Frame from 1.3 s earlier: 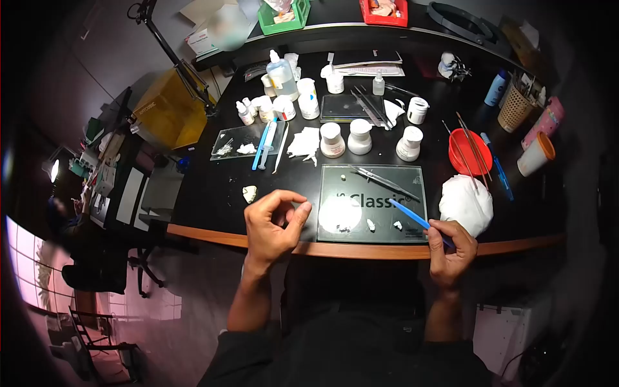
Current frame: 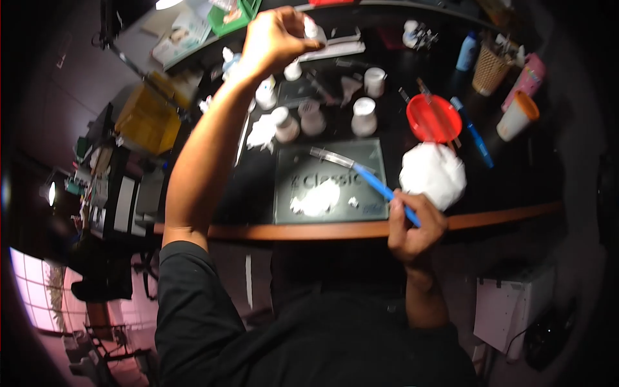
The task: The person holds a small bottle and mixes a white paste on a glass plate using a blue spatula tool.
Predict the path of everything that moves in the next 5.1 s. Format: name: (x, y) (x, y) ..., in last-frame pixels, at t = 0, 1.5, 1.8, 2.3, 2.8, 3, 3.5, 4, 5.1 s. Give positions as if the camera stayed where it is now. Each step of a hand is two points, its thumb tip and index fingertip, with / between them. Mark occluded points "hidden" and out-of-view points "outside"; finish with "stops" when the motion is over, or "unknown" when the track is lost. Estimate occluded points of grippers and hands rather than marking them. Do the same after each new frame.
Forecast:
small translucent dropper bottle: (313, 34) (241, 200) stops
blue mixing spatula: (384, 192) (318, 227) (328, 228) (328, 226) (325, 189) (325, 187) (329, 190) (321, 204) (323, 222)
left hand: (315, 47)/(306, 28) (263, 206)/(250, 186) stops
right hand: (398, 200)/(398, 193) (328, 239)/(323, 236) (337, 241)/(333, 238) (337, 239)/(334, 236) (340, 190)/(336, 184) (339, 189)/(335, 182) (342, 190)/(337, 182) (337, 209)/(332, 201) (334, 231)/(331, 225)

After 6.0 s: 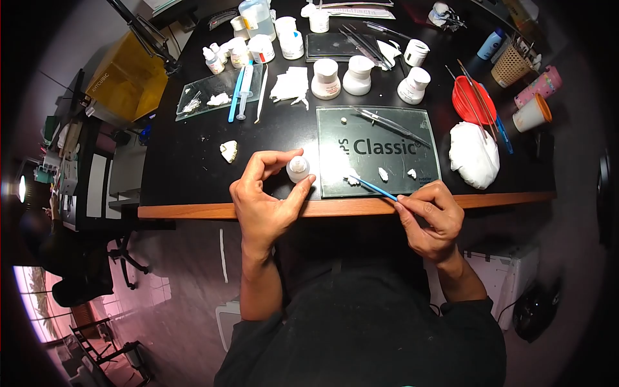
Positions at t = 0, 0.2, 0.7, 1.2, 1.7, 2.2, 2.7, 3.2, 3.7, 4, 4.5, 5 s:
small translucent dropper bottle: (298, 169) (300, 171) (313, 181) (320, 181) (318, 180) (318, 180) (316, 181) (310, 183) (316, 182) (318, 180) (309, 180) (307, 181)
left hand: (308, 175)/(292, 154) (308, 177)/(299, 154) (329, 173)/(317, 155) (333, 166)/(319, 155) (331, 165)/(318, 154) (331, 165)/(318, 152) (328, 163)/(315, 152) (323, 167)/(309, 153) (331, 169)/(317, 153) (333, 166)/(320, 152) (320, 162)/(310, 152) (321, 167)/(309, 153)

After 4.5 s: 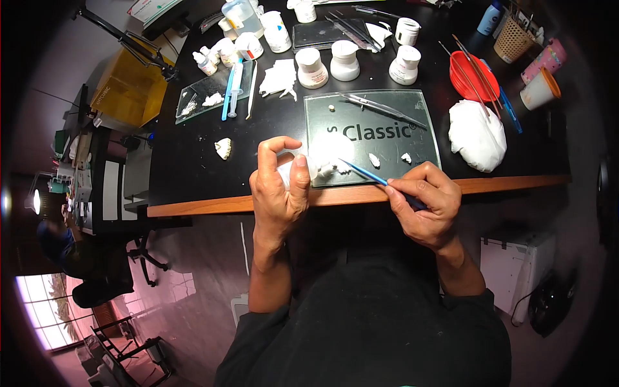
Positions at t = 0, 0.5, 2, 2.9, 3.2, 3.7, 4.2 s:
left hand: (301, 153)/(294, 143) (304, 158)/(293, 144) (295, 154)/(292, 145) (306, 165)/(283, 159) (308, 167)/(283, 159) (311, 171)/(283, 146) (312, 170)/(284, 145)
right hand: (390, 187)/(391, 183) (386, 194)/(386, 189) (388, 189)/(390, 183) (383, 191)/(379, 178) (380, 193)/(374, 182) stops

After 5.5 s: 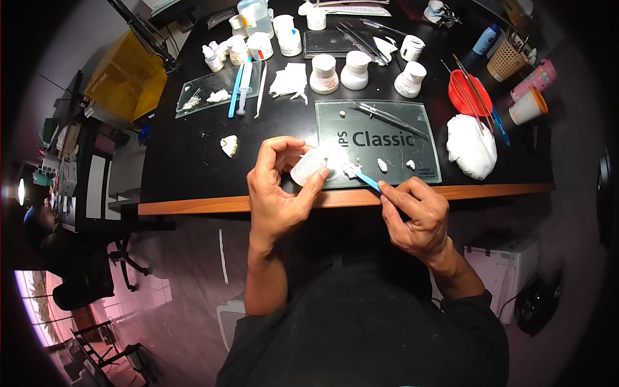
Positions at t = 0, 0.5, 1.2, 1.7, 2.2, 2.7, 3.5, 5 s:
blue mixing spatula: (375, 186) (375, 181) (377, 183) (376, 184) (387, 187) (383, 185) hidden (388, 177)

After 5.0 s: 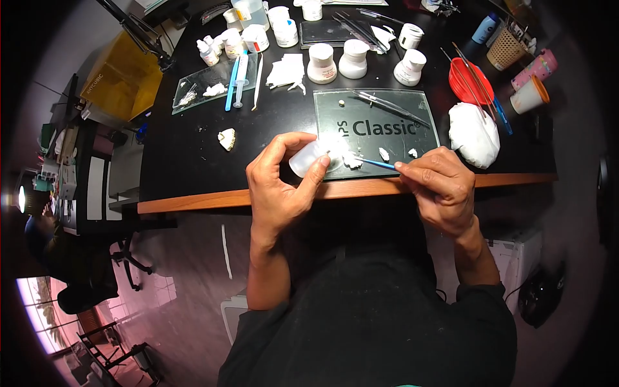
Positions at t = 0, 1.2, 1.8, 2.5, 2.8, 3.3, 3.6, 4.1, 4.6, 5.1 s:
blue mixing spatula: (391, 166) (384, 168) (388, 180) (379, 171) (378, 175) (370, 177) (377, 178) (382, 174) (381, 178) (379, 178)
right hand: (410, 176)/(397, 165) (399, 178)/(391, 164) (398, 187)/(395, 174) (391, 186)/(385, 169) (392, 191)/(384, 174) (386, 197)/(375, 176) (389, 193)/(382, 173) (392, 185)/(390, 170) (390, 189)/(388, 174) (389, 191)/(386, 177)

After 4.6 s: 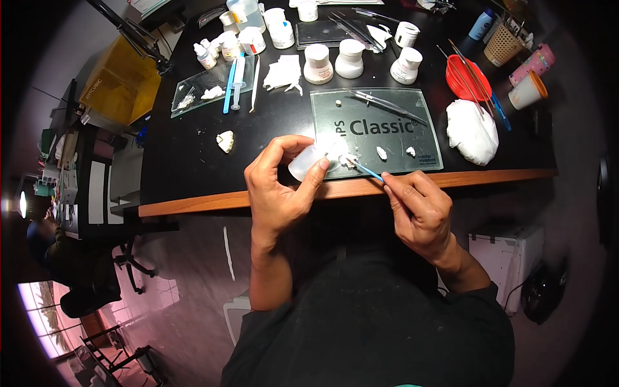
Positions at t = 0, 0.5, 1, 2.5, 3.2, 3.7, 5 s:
small translucent dropper bottle: (309, 162) (309, 162) (308, 161) (307, 164) (314, 170) (302, 165) (297, 143)
blue mixing spatula: (378, 177) (376, 177) (378, 176) (378, 172) (393, 165) (385, 167) (381, 174)
left hand: (324, 162)/(309, 144) (325, 162)/(309, 145) (321, 160)/(308, 142) (323, 164)/(310, 147) (330, 158)/(320, 156) (313, 154)/(308, 150) (303, 148)/(288, 123)
right hand: (388, 188)/(386, 173) (387, 189)/(383, 175) (389, 188)/(385, 171) (391, 183)/(385, 170) (402, 168)/(399, 157) (394, 173)/(392, 162) (395, 191)/(384, 172)

